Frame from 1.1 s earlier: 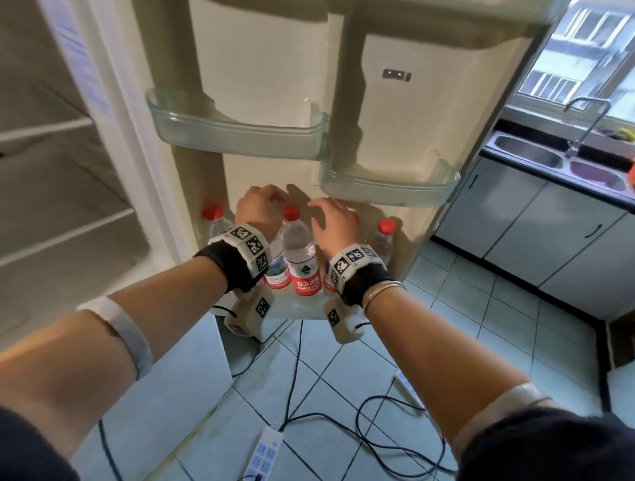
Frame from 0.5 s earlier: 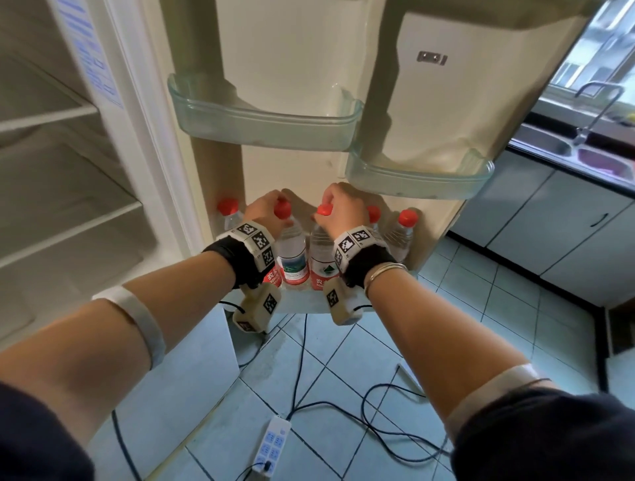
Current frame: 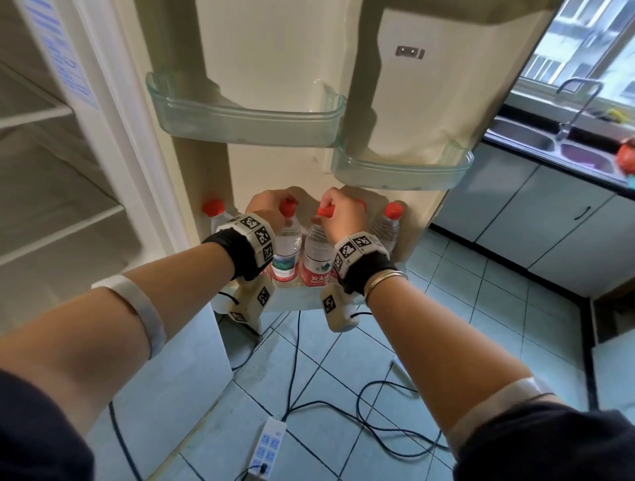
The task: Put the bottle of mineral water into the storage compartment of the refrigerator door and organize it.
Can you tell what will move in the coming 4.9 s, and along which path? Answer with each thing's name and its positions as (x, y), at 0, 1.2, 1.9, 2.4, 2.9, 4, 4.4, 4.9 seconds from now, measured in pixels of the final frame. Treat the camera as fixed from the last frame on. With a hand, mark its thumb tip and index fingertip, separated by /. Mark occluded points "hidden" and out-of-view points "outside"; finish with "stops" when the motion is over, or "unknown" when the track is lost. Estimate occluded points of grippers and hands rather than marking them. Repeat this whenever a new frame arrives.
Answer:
refrigerator door: (332, 119) (332, 119) (332, 119) (332, 119) (332, 119) (332, 119) (310, 115) (298, 114)
red-capped water bottle: (219, 225) (219, 225) (235, 246) (250, 245) (249, 241) (246, 230) stops
red-capped water bottle: (286, 246) (253, 248) (285, 237) stops
red-capped water bottle: (317, 250) (320, 225) stops
left hand: (286, 217)/(297, 200) (244, 207)/(263, 190) (217, 204)/(218, 176) (219, 215)/(222, 181) (223, 224)/(226, 191) (288, 219)/(300, 202) (312, 203)/(322, 190) (313, 203)/(322, 193)
right hand: (318, 218)/(319, 212) (291, 186)/(292, 184) unknown

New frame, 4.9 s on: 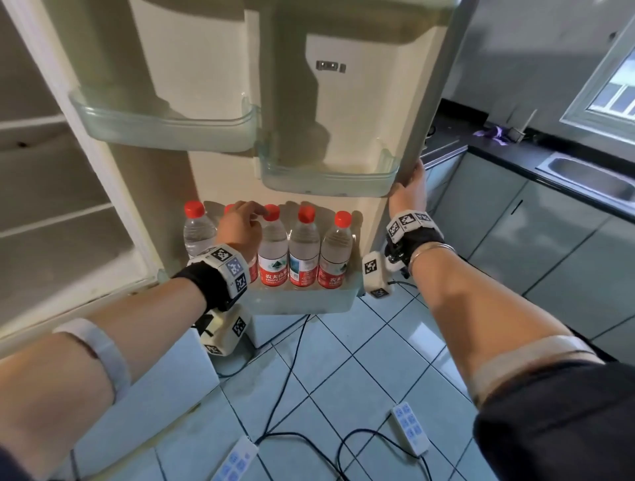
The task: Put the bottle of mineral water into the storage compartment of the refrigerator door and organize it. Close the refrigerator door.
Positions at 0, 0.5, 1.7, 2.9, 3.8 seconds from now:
refrigerator door: (258, 134) (243, 154) outside outside outside
left hand: (249, 221)/(265, 212) (231, 248)/(249, 240) outside outside outside
right hand: (393, 189)/(412, 159) (408, 209)/(435, 192) outside/(59, 456) outside outside

